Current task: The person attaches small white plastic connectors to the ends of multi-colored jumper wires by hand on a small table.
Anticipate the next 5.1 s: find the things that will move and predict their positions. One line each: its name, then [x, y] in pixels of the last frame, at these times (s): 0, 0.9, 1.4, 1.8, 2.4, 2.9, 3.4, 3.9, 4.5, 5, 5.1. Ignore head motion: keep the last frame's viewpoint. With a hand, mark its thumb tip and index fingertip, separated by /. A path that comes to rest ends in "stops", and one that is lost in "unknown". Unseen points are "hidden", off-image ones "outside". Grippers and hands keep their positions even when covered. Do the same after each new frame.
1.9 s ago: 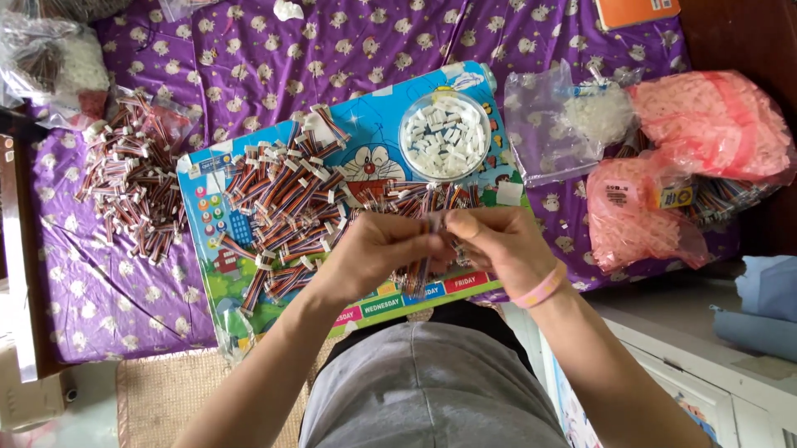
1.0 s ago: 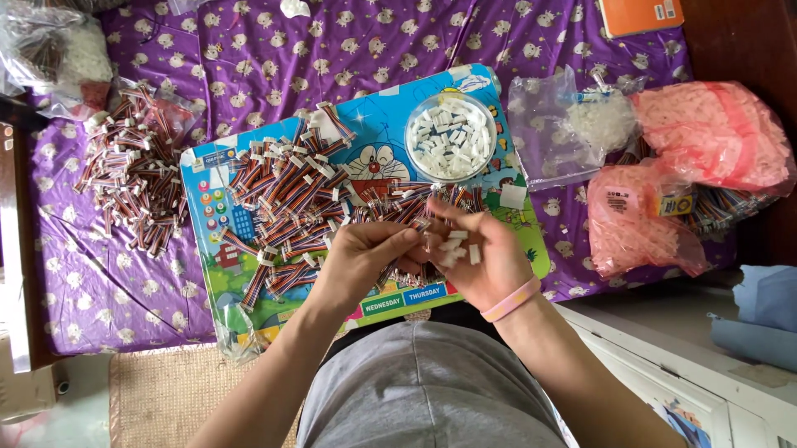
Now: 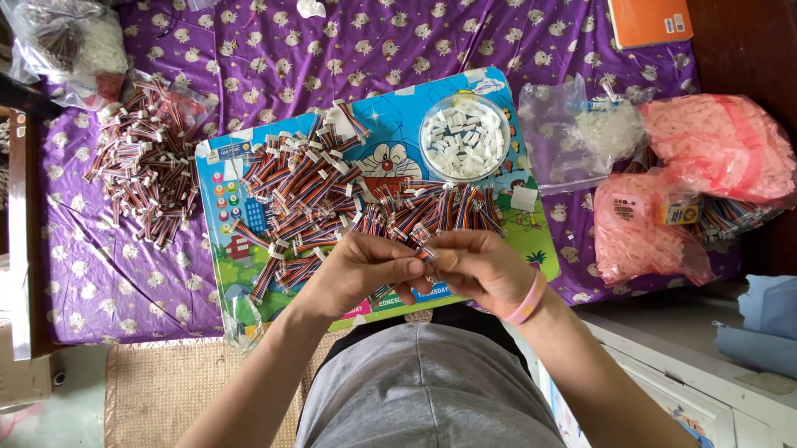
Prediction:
multi-colored jumper wire: [396, 276] [377, 285] [380, 286] [380, 285] [403, 274] [407, 270] [408, 270] [306, 271] [296, 280] stops
multi-colored jumper wire: hidden hidden hidden hidden hidden hidden hidden hidden [425, 218] [411, 253] [416, 281]
small white plastic connector: [426, 251] [423, 269] [423, 269] [425, 267] [421, 263] [421, 262] [416, 267] [321, 260] [315, 264] hidden hidden
left hand: [425, 269]/[430, 273] [407, 283]/[415, 284] [410, 286]/[417, 286] [411, 284]/[415, 288] [414, 274]/[418, 280] [406, 271]/[421, 278] [406, 265]/[411, 274] [324, 266]/[320, 252] [447, 236]/[453, 249] [428, 220]/[436, 234] [448, 256]/[448, 274]
right hand: [435, 257]/[422, 247] [434, 271]/[423, 253] [432, 275]/[422, 254] [434, 271]/[427, 255] [424, 265]/[424, 252] [422, 262]/[424, 252] [414, 265]/[417, 257] [445, 235]/[466, 260] [445, 244]/[440, 243] [453, 247]/[451, 266] [427, 234]/[421, 250]

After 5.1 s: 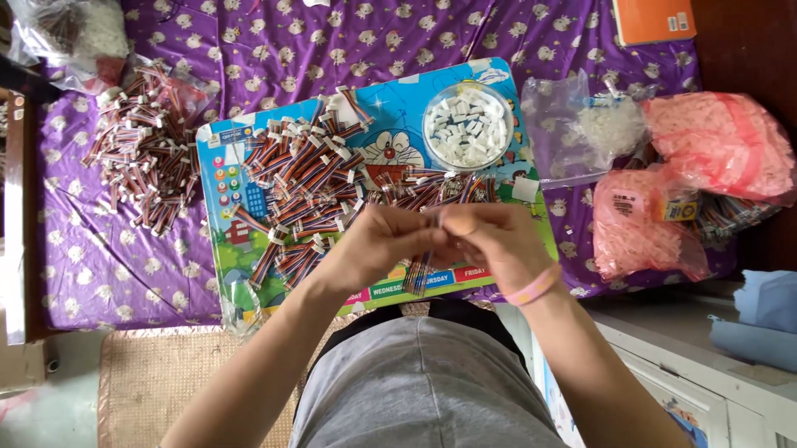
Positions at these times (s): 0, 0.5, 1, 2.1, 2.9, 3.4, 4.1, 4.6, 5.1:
multi-colored jumper wire: [422, 258] [393, 251] [398, 249] [383, 244] [374, 247] [373, 249] [403, 239] [410, 226] [401, 240]
small white plastic connector: hidden [422, 225] [430, 225] [427, 237] [427, 241] [424, 245] [422, 241] [419, 233] [414, 241]
left hand: [455, 232]/[454, 251] [413, 232]/[424, 241] [432, 233]/[443, 236] [411, 248]/[418, 254] [408, 252]/[413, 257] [407, 253]/[411, 260] [410, 248]/[413, 253] [415, 236]/[418, 245] [397, 239]/[406, 243]
right hand: [434, 211]/[427, 228] [436, 229]/[421, 209] [428, 221]/[417, 210] [436, 239]/[423, 228] [438, 246]/[426, 231] [436, 249]/[424, 232] [430, 244]/[422, 232] [416, 236]/[418, 225] [410, 240]/[413, 230]

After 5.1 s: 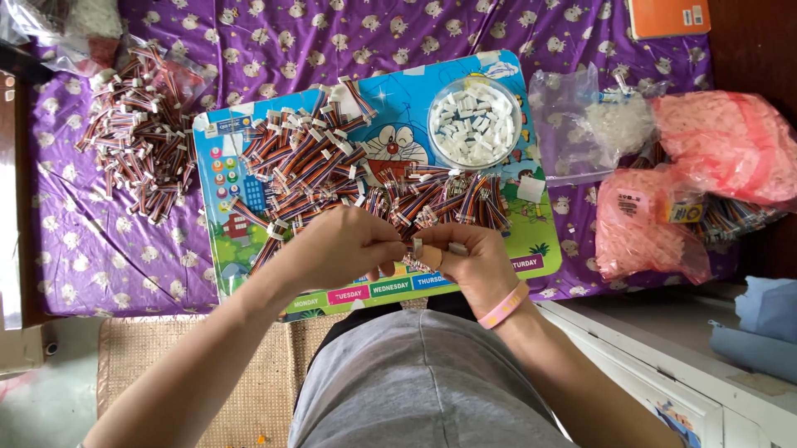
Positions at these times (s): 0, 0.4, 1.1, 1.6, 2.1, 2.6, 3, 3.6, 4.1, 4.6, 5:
multi-colored jumper wire: [403, 255] [344, 253] [297, 262] [297, 262] hidden hidden hidden hidden hidden hidden hidden
multi-colored jumper wire: hidden hidden [424, 188] [417, 197] [413, 256] [406, 260] [395, 241] [397, 267] [382, 281] [377, 285] [378, 287]
small white plastic connector: [416, 248] [364, 251] hidden hidden hidden hidden hidden hidden hidden hidden hidden
small white plastic connector: hidden hidden hidden hidden hidden hidden hidden [434, 247] [433, 256] [428, 265] [430, 267]
left hand: [398, 246]/[407, 249] [359, 257]/[357, 264] [428, 195]/[451, 205] [446, 205]/[437, 238] [450, 237]/[445, 263] [442, 239]/[443, 261] [414, 220]/[424, 221] [427, 266]/[436, 265] [418, 273]/[424, 276] [413, 280]/[418, 282] [412, 285]/[417, 289]
right hand: [412, 247]/[414, 236] [435, 230]/[437, 228] [441, 188]/[444, 185] [434, 227]/[424, 229] [432, 206]/[425, 208] [439, 210]/[431, 211] [452, 215]/[424, 190] [439, 245]/[429, 231] [443, 255]/[429, 241] [433, 267]/[423, 250] [437, 271]/[426, 255]

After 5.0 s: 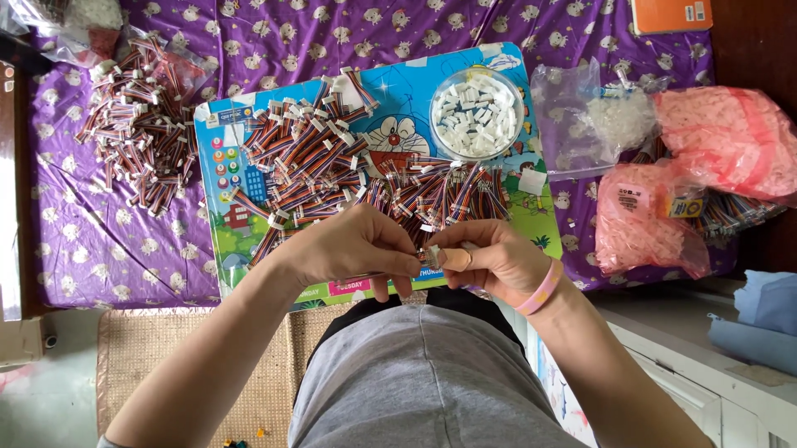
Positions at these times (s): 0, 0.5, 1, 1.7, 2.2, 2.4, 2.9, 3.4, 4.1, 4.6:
multi-colored jumper wire: [384, 274] [382, 271] [386, 267] [391, 259] [416, 246] [420, 238] [417, 242] [383, 251] [303, 244] [303, 244]
multi-colored jumper wire: hidden hidden hidden hidden hidden hidden hidden hidden [444, 197] [428, 185]
small white plastic connector: [435, 255] [432, 254] [433, 258] [427, 250] [425, 245] [429, 235] [426, 241] hidden hidden hidden
left hand: [418, 271]/[422, 275] [417, 271]/[423, 275] [418, 271]/[422, 274] [415, 260]/[421, 265] [421, 252]/[426, 262] [427, 245]/[430, 262] [414, 244]/[416, 262] [386, 243]/[389, 257] [418, 209]/[429, 207] [439, 212]/[440, 228]
right hand: [442, 259]/[431, 244] [440, 258]/[430, 244] [437, 264]/[430, 248] [427, 255]/[425, 239] [424, 247]/[428, 239] [426, 240]/[429, 230] [424, 241]/[425, 231] [418, 239]/[417, 238] [458, 219]/[448, 208] [441, 230]/[435, 233]

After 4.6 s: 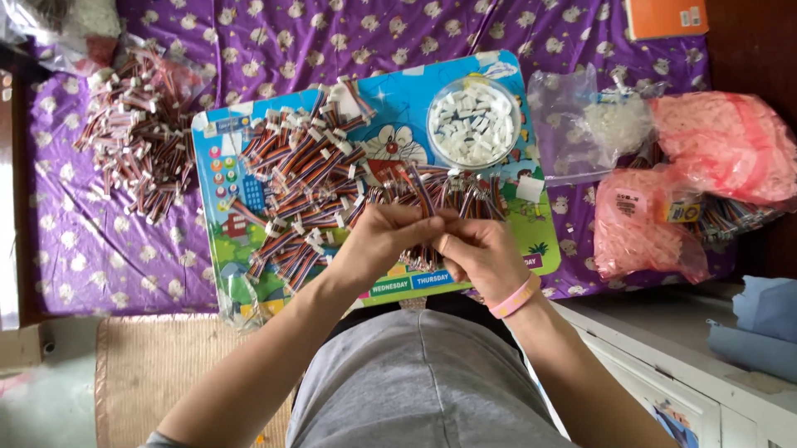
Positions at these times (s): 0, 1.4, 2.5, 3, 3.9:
multi-colored jumper wire: [422, 197] [406, 255] [398, 270] [379, 280] [407, 270]
left hand: [433, 224]/[434, 240] [429, 229]/[433, 242] [423, 268]/[428, 280] [418, 272]/[421, 281] [415, 273]/[416, 280]
right hand: [436, 241]/[429, 244] [431, 205]/[426, 204] [439, 262]/[428, 246] [447, 261]/[431, 250] [440, 265]/[432, 251]

